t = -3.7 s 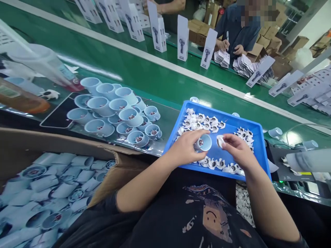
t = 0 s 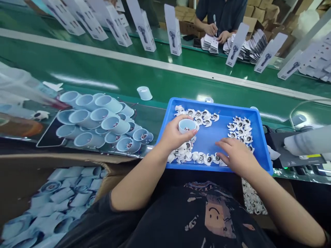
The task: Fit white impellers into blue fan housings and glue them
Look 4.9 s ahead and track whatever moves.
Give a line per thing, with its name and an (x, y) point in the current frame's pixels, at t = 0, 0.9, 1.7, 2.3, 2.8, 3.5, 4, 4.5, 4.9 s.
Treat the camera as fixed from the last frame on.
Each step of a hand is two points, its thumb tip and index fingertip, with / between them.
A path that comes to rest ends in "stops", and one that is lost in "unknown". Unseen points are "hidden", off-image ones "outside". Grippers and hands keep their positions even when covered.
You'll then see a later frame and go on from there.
glue dispenser with green cap: (310, 141) (310, 141) hidden hidden hidden (302, 148) (295, 147) (330, 139) (330, 139)
light blue fan housing: (188, 127) (195, 137) (213, 150) (181, 135) (156, 123) stops
light blue fan housing: hidden hidden hidden hidden hidden (235, 173) (238, 182) (185, 136) (189, 142)
white impeller: hidden (221, 144) hidden hidden (156, 122) stops
left hand: (196, 132)/(190, 123) (201, 147)/(200, 131) (213, 154)/(220, 143) (157, 124)/(159, 108) (123, 124)/(115, 114) (241, 190)/(247, 166) (254, 208)/(249, 178) (194, 141)/(189, 131) (199, 151)/(197, 137)
right hand: (218, 155)/(219, 147) (217, 146)/(220, 144) (212, 147)/(210, 149) (228, 159)/(224, 153) unknown

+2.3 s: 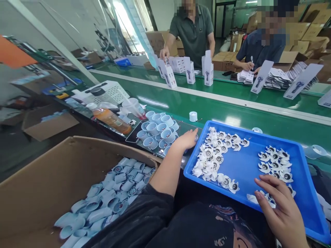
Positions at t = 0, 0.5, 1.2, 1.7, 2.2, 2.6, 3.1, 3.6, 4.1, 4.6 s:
light blue fan housing: (211, 154) (193, 140) stops
light blue fan housing: hidden hidden (266, 212) (272, 226) (216, 156) (219, 162) (219, 161) (224, 174) (230, 187) (196, 119)
white impeller: hidden hidden hidden hidden (237, 147) (237, 146) (238, 164) (248, 178) (215, 140) (196, 118)
left hand: (193, 140)/(197, 127) (173, 136)/(170, 129) (275, 239)/(285, 209) outside/(287, 226) (223, 163)/(219, 151) (226, 174)/(225, 159) (225, 173)/(224, 154) (230, 189)/(232, 166) (235, 189)/(241, 176) (200, 126)/(196, 114)

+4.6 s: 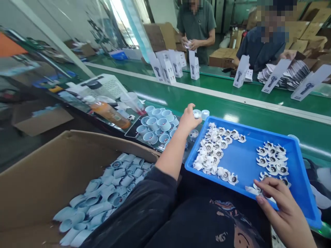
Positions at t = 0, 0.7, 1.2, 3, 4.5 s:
light blue fan housing: (197, 114) (191, 125) stops
light blue fan housing: hidden hidden (267, 178) (222, 145) (224, 164)
white impeller: (197, 114) (190, 123) stops
right hand: (260, 196)/(253, 183) (277, 211)/(268, 201) outside (253, 156)/(254, 150) (249, 177)/(238, 170)

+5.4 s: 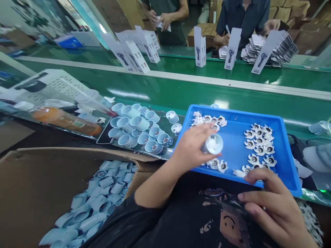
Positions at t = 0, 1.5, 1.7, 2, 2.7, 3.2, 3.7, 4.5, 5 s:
glue dispenser with green cap: (320, 156) (320, 156) outside outside outside outside outside stops
light blue fan housing: (214, 144) (196, 108) stops
light blue fan housing: hidden hidden (297, 164) (266, 174) (264, 196) (264, 201) (224, 155) (224, 162) (223, 161)
white impeller: (213, 144) hidden (203, 110) (203, 110) (203, 110) (203, 110) (203, 110) hidden hidden
right hand: (244, 194)/(236, 195) outside outside outside unknown

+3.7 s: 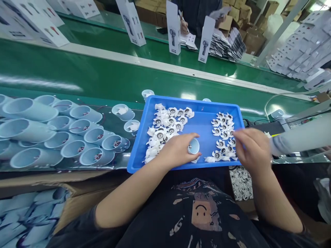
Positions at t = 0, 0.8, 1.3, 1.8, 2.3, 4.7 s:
glue dispenser with green cap: (305, 136) (305, 136) (305, 136) (305, 136) (305, 136) (294, 133)
light blue fan housing: (193, 146) (197, 151) (197, 149) (192, 138) (195, 151) (131, 94)
white impeller: hidden hidden hidden hidden (205, 150) (130, 92)
left hand: (199, 154)/(198, 137) (199, 160)/(200, 143) (199, 160)/(200, 143) (194, 151)/(193, 132) (201, 162)/(204, 139) (214, 175)/(224, 155)
right hand: (225, 133)/(227, 129) (222, 137)/(226, 133) (218, 134)/(223, 131) (215, 131)/(218, 128) (208, 156)/(203, 148) unknown

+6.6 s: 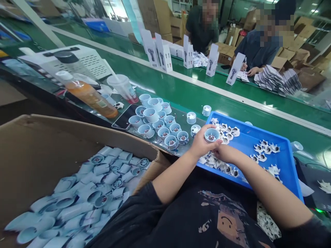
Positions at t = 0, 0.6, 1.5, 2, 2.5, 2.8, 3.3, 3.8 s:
light blue fan housing: (212, 136) (228, 161) (184, 116) (188, 120) stops
light blue fan housing: hidden hidden hidden hidden (234, 136) (272, 195) (277, 207) (234, 151)
white impeller: hidden (233, 162) (203, 133) (187, 118) stops
left hand: (222, 141)/(215, 128) (229, 168)/(236, 151) (183, 122)/(181, 109) (160, 110)/(157, 99) (233, 146)/(240, 130) (274, 214)/(282, 191) (287, 232)/(287, 201) (242, 160)/(239, 147)
right hand: (209, 156)/(212, 155) (241, 164)/(234, 156) (269, 179)/(269, 178) unknown

